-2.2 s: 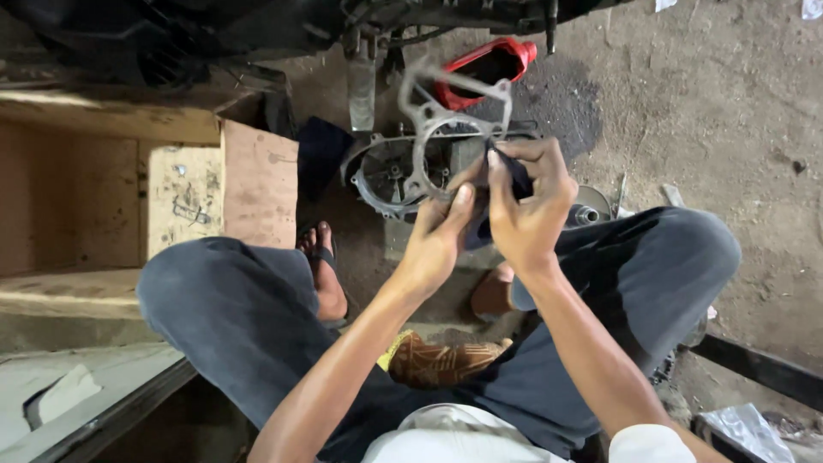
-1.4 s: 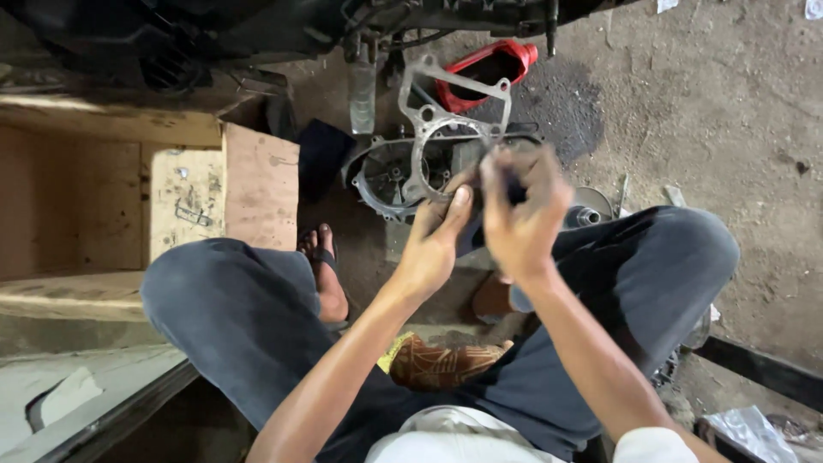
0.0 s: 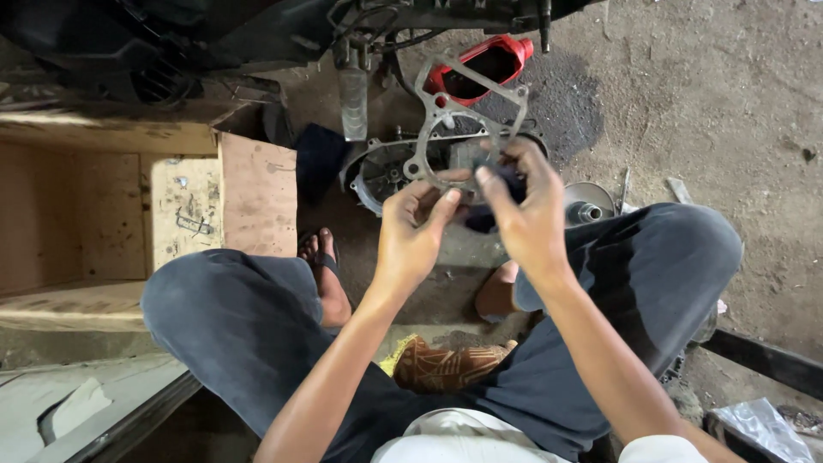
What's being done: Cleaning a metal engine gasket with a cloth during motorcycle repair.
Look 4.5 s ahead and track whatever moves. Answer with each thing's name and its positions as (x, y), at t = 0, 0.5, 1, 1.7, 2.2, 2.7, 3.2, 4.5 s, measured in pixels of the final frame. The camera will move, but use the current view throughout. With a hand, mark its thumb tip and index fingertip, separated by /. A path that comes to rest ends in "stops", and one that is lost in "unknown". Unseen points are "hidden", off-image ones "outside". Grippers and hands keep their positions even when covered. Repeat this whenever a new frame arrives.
metal engine gasket: (465, 129) (471, 136) (453, 160) (456, 165) (454, 164) (462, 169) (469, 174) (435, 157)
dark cleaning cloth: (496, 199) (508, 183) (497, 200) (502, 190) (498, 199) (503, 183) (500, 183) (476, 220)
left hand: (457, 195)/(464, 182) (459, 198)/(473, 195) (482, 215)/(476, 170) (480, 219)/(472, 175) (483, 222)/(475, 174) (489, 222)/(487, 172) (491, 231)/(488, 180) (463, 211)/(453, 160)
right hand: (479, 174)/(484, 159) (498, 156)/(508, 129) (484, 171)/(485, 156) (480, 171)/(485, 164) (480, 176)/(483, 157) (488, 159)/(503, 162) (487, 151)/(504, 143) (472, 175)/(492, 154)

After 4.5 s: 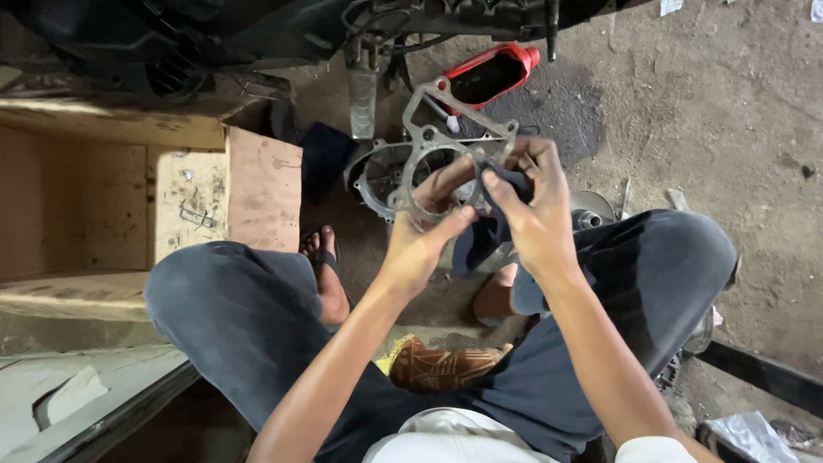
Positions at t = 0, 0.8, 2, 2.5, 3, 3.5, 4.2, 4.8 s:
metal engine gasket: (450, 154) (471, 172) (449, 155) (458, 166) (443, 156) (435, 165) (448, 174) (427, 163)
dark cleaning cloth: (489, 219) (507, 190) (531, 191) (512, 190) (514, 212) (485, 221) (489, 220) (495, 217)
left hand: (475, 209)/(468, 158) (491, 230)/(481, 180) (471, 212)/(469, 158) (475, 207)/(477, 171) (467, 191)/(475, 152) (475, 197)/(465, 167) (476, 204)/(463, 183) (461, 191)/(452, 170)
right hand: (486, 173)/(508, 153) (494, 171)/(480, 166) (540, 157)/(547, 138) (493, 167)/(503, 160) (561, 140)/(553, 140) (480, 178)/(484, 154) (476, 181)/(478, 179) (514, 159)/(517, 161)

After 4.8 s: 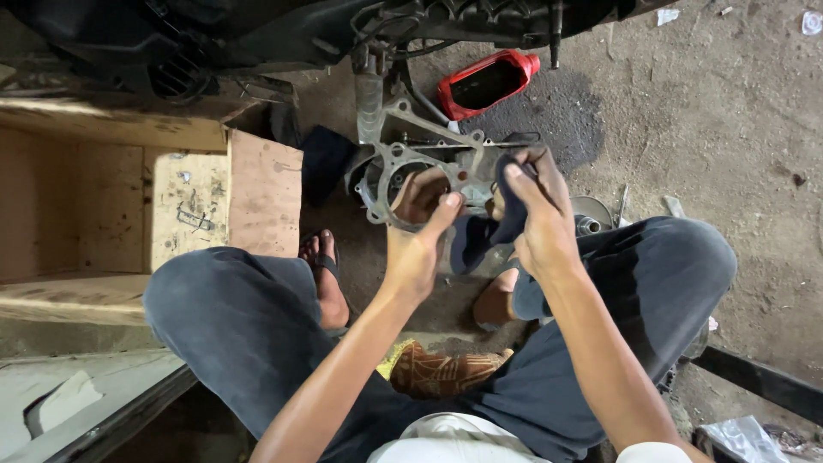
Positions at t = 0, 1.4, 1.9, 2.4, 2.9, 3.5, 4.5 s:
metal engine gasket: (424, 167) (451, 173) (443, 160) (447, 165) (459, 173) (436, 162) (433, 168)
dark cleaning cloth: (491, 221) (501, 209) (498, 213) (479, 231) (494, 226) (518, 211) (493, 205)
left hand: (458, 195)/(449, 174) (476, 207)/(468, 183) (468, 201)/(464, 178) (469, 202)/(475, 191) (486, 214)/(491, 194) (460, 205)/(460, 177) (460, 212)/(461, 185)
right hand: (511, 163)/(514, 165) (499, 172)/(502, 171) (498, 176)/(500, 169) (470, 186)/(481, 180) (478, 177)/(490, 181) (530, 167)/(536, 154) (491, 186)/(490, 173)

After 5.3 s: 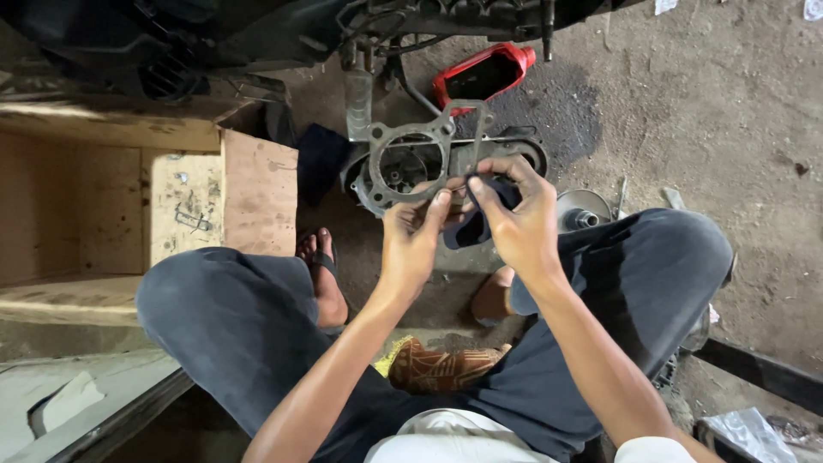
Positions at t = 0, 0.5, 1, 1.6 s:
metal engine gasket: (428, 154) (433, 158) (441, 168) (434, 155)
left hand: (447, 194)/(458, 182) (451, 199)/(463, 189) (458, 205)/(472, 197) (473, 208)/(465, 191)
right hand: (468, 186)/(470, 175) (474, 177)/(471, 177) (489, 173)/(485, 169) (475, 188)/(483, 158)

